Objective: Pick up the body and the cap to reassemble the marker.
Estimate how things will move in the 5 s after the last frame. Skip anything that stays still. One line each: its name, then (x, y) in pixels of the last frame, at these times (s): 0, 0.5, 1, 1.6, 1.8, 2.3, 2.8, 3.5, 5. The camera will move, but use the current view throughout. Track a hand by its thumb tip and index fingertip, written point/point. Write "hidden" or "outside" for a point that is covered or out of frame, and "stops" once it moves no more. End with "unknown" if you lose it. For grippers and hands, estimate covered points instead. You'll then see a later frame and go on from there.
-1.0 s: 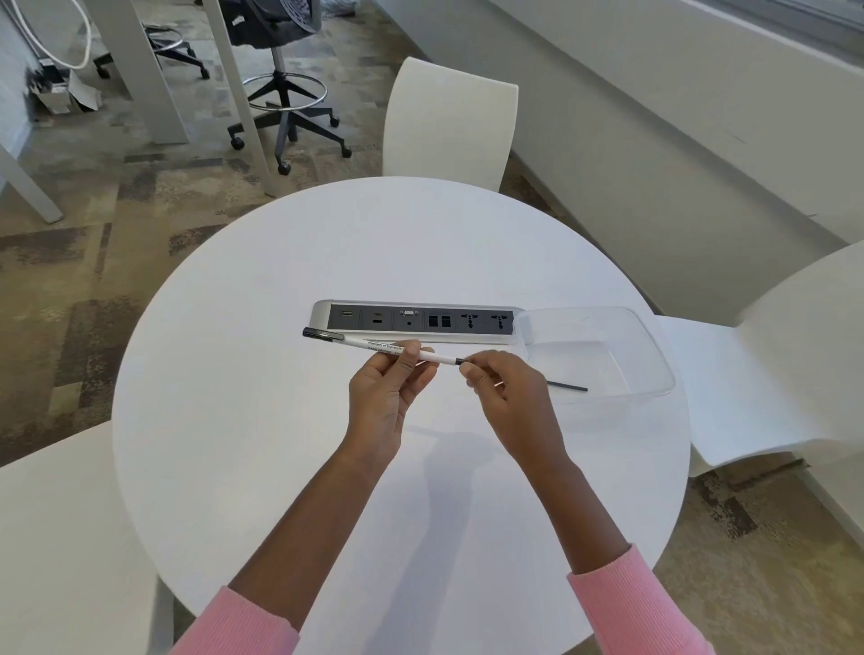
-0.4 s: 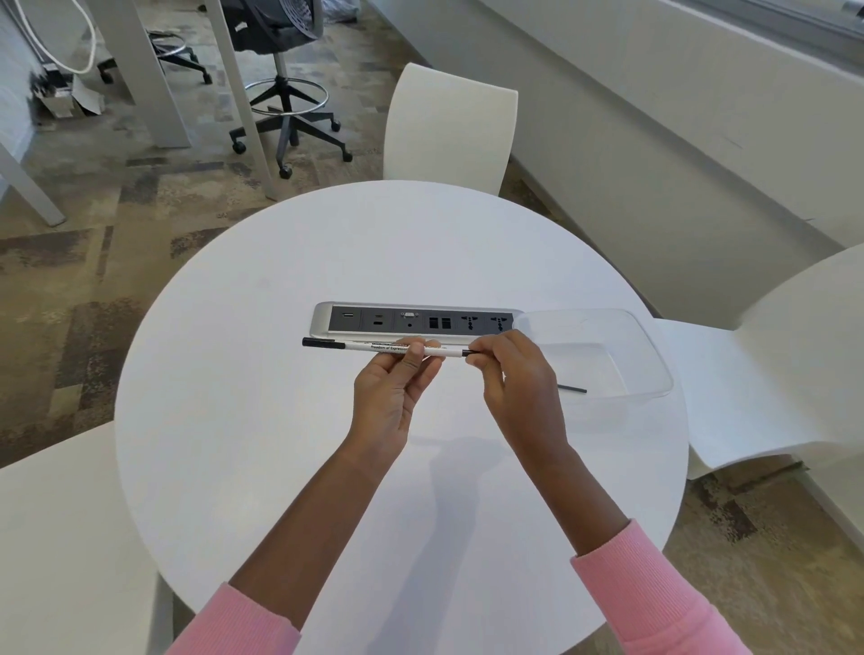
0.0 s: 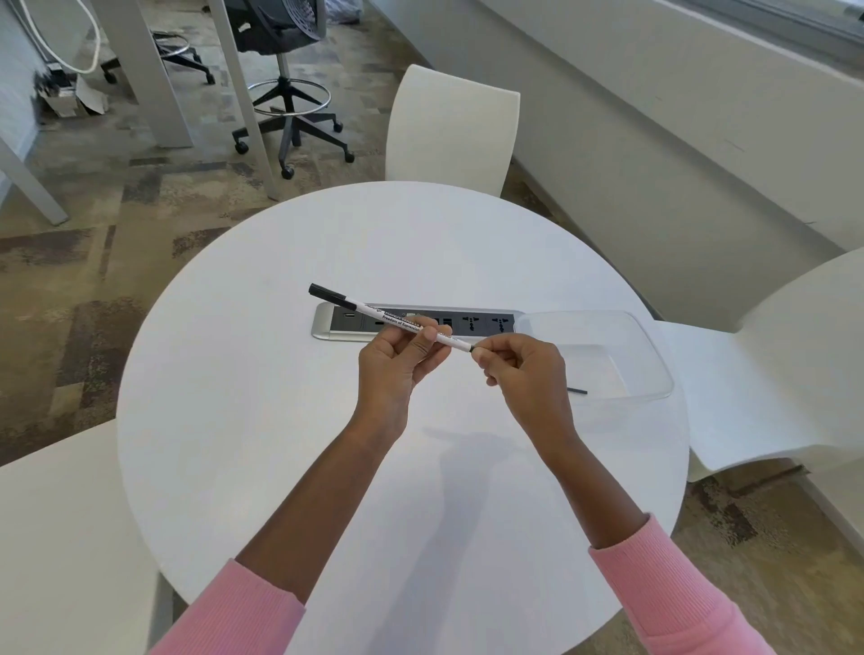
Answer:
white marker with black cap: (394, 320) (397, 318) (408, 310) (395, 313) (399, 315) (411, 323) (406, 312) (415, 325) (438, 362)
left hand: (433, 328)/(438, 325) (429, 318)/(435, 316) (447, 320)/(453, 320) (426, 314)/(433, 315) (430, 315)/(440, 316) (443, 327)/(453, 330) (436, 312)/(446, 316) (450, 334)/(458, 338) (456, 373)/(465, 384)
right hand: (479, 349)/(472, 352) (494, 337)/(494, 338) (492, 345)/(482, 356) (468, 338)/(473, 336) (476, 340)/(480, 348) (482, 349)/(480, 374) (487, 337)/(489, 342) (489, 363)/(487, 388) (464, 346)/(465, 358)

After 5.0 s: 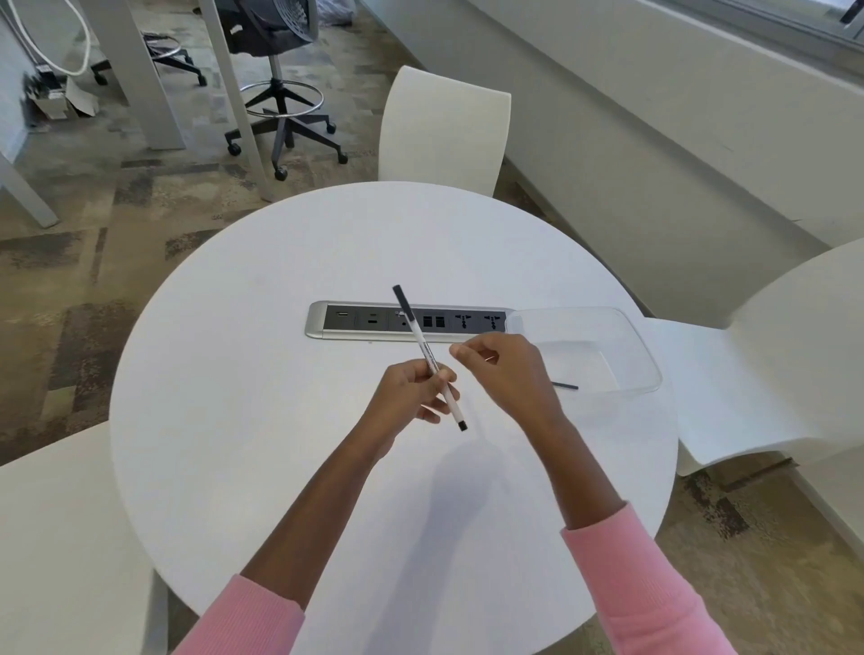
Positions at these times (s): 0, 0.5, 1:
white marker with black cap: (429, 358) (438, 410) (446, 453)
left hand: (447, 368)/(456, 379) (446, 425)/(452, 439) (385, 429)/(369, 397)
right hand: (455, 341)/(456, 353) (434, 400)/(434, 401) (445, 442)/(450, 435)

